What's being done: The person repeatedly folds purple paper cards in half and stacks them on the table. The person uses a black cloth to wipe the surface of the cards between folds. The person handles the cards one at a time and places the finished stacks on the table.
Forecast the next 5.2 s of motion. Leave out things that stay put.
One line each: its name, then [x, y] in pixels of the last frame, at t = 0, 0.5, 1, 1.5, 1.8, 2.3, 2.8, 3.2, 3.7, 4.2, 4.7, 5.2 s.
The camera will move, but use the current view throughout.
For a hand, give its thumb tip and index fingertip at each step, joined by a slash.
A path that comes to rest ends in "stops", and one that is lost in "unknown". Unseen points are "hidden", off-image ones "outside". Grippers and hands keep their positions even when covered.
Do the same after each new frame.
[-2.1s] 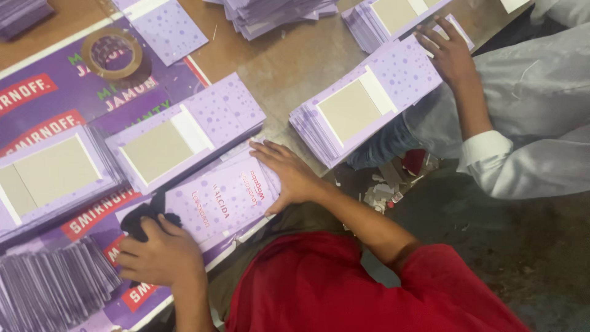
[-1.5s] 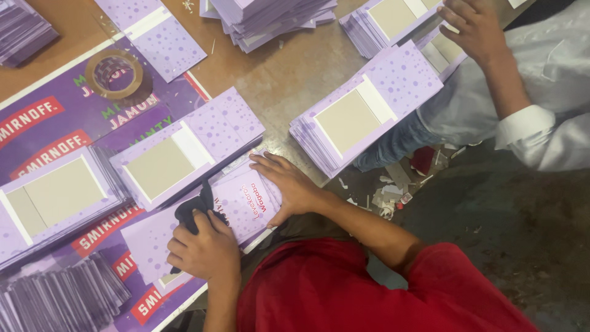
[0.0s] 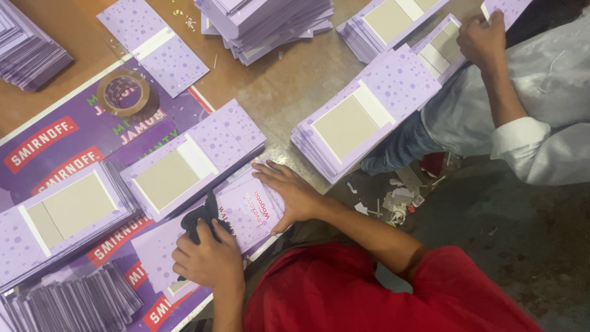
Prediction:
black cloth: [201, 219] [255, 197] [244, 191] [236, 216] [259, 200] [227, 198] [182, 250] [152, 288] [174, 317] [201, 213] [140, 300] [141, 326]
purple dotted paper card: [208, 227] [207, 232] [212, 232] [210, 231] [211, 232] [209, 240] [217, 233] [212, 235] [215, 222] [208, 223] [212, 221] [215, 240]
left hand: [214, 223]/[199, 221] [270, 203]/[259, 198] [259, 198]/[249, 191] [246, 224]/[234, 215] [273, 212]/[263, 201] [244, 194]/[231, 187] [195, 254]/[185, 253] [169, 282]/[154, 283] [202, 307]/[182, 314] [216, 216]/[206, 212] [154, 292]/[133, 299] [262, 247]/[217, 200]
right hand: [276, 232]/[255, 174] [277, 231]/[255, 175] [278, 230]/[258, 172] [278, 233]/[257, 175] [282, 229]/[259, 176] [280, 234]/[258, 174] [280, 232]/[257, 174] [279, 233]/[256, 177] [284, 217]/[268, 221] [270, 232]/[254, 186] [279, 226]/[267, 190] [261, 223]/[245, 185]

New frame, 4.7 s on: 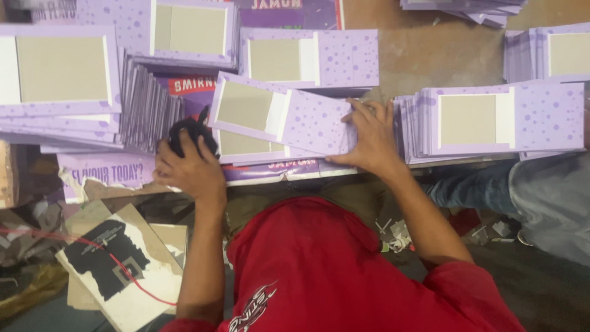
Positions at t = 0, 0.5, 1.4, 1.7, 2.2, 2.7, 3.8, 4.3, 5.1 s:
black cloth: [191, 135] [184, 155] stops
purple dotted paper card: [282, 116] [281, 131] [285, 124] [278, 126] [275, 127] [284, 127] [272, 128] [270, 131] [266, 127]
left hand: [200, 138]/[182, 131] [315, 166]/[307, 99] [289, 120]/[268, 91] [285, 124]/[275, 98] [298, 122]/[272, 101] [298, 121]/[277, 100] [273, 147]/[287, 125] [308, 156]/[307, 113] [279, 111]/[274, 91]
right hand: [334, 161]/[348, 123] [331, 145]/[338, 104] [334, 131]/[359, 102] [306, 117]/[339, 67] [323, 108]/[341, 70] [330, 130]/[334, 102] [342, 127]/[339, 114] [321, 109]/[333, 96] [313, 125]/[327, 112]

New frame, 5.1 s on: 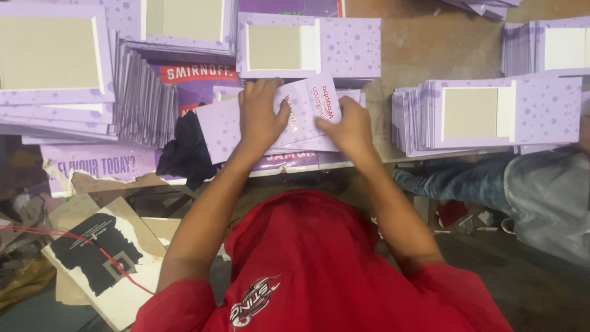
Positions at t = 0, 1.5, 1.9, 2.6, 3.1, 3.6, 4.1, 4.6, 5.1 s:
purple dotted paper card: [269, 120] [277, 121] [314, 74] [310, 42] stops
left hand: [283, 104]/[280, 83] [286, 165]/[295, 139] [276, 71]/[295, 53] [315, 84]/[316, 12] [319, 99]/[333, 38] [324, 158]/[337, 94] [319, 121]/[327, 81] [315, 115]/[318, 95] [325, 134]/[313, 88]
right hand: [317, 120]/[331, 107] [328, 120]/[325, 109] [400, 67]/[378, 63] [366, 42]/[381, 31] [358, 91]/[371, 80] [331, 119]/[349, 114] [328, 129]/[356, 105] [322, 106]/[344, 95] [323, 96]/[347, 96]

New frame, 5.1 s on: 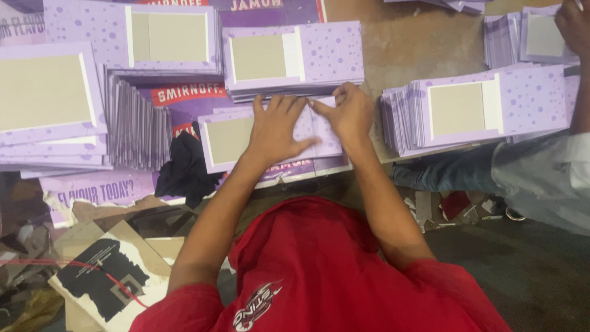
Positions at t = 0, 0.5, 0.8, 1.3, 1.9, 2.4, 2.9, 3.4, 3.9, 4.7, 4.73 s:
left hand: [317, 141]/[302, 98] [309, 161]/[305, 100] [308, 161]/[303, 98] [310, 165]/[301, 100] [314, 121]/[287, 89] [319, 138]/[291, 105] [316, 148]/[292, 120] [289, 142]/[277, 125] [276, 105]/[264, 107] [283, 147]/[265, 130] [284, 148]/[266, 131]
right hand: [313, 104]/[336, 102] [307, 104]/[337, 88] [312, 124]/[341, 101] [317, 162]/[341, 131] [325, 131]/[331, 134] [324, 134]/[327, 131] [324, 131]/[331, 133] [326, 130]/[328, 124] [314, 132]/[309, 111] [313, 116]/[305, 112] [313, 117]/[305, 112]

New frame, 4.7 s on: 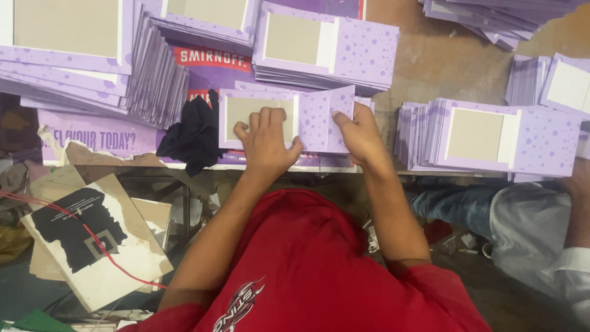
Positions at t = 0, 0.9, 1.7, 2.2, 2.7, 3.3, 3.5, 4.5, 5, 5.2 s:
purple dotted paper card: [288, 120] [288, 119] [286, 120] [290, 122] [291, 123] [294, 118] [298, 135] [255, 156] [299, 172] [303, 151]
left hand: [297, 139]/[284, 117] [296, 145]/[278, 120] [298, 176]/[290, 142] [303, 94]/[294, 98] [292, 145]/[294, 144] [286, 144]/[283, 90] [286, 147]/[280, 119] [299, 101]/[295, 102] [307, 157]/[322, 124] [305, 161]/[310, 142]
right hand: [334, 114]/[327, 108] [336, 114]/[329, 108] [336, 116]/[331, 112] [340, 116]/[334, 111] [340, 118]/[334, 113] [354, 145]/[344, 127] [351, 137]/[343, 125] [304, 110]/[268, 130] [341, 165]/[334, 158] [385, 116]/[349, 120]

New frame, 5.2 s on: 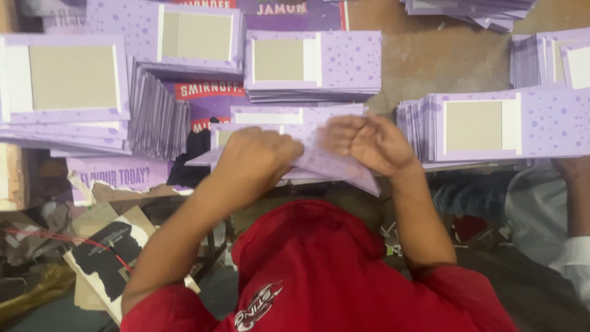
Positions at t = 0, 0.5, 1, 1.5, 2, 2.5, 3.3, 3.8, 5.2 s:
black cloth: [191, 159] [191, 159] [191, 159] [191, 159] [191, 159] [191, 159] [325, 143] [237, 126] [315, 133]
purple dotted paper card: [290, 160] [277, 141] [273, 141] [277, 139] [277, 140] [281, 136] [276, 142] [280, 134] [274, 148]
left hand: [294, 169]/[296, 150] [300, 166]/[298, 129] [303, 162]/[300, 123] [283, 135]/[282, 118] [287, 122]/[284, 107] [220, 167]/[214, 156] [328, 171]/[321, 137] [247, 136]/[230, 126] [335, 149]/[319, 123]
right hand: [369, 113]/[334, 123] [321, 130]/[333, 119] [315, 128]/[345, 97] [324, 137]/[328, 122] [318, 135]/[316, 118] [330, 140]/[333, 123] [344, 142]/[339, 141] [346, 133]/[341, 133] [347, 138]/[340, 135]

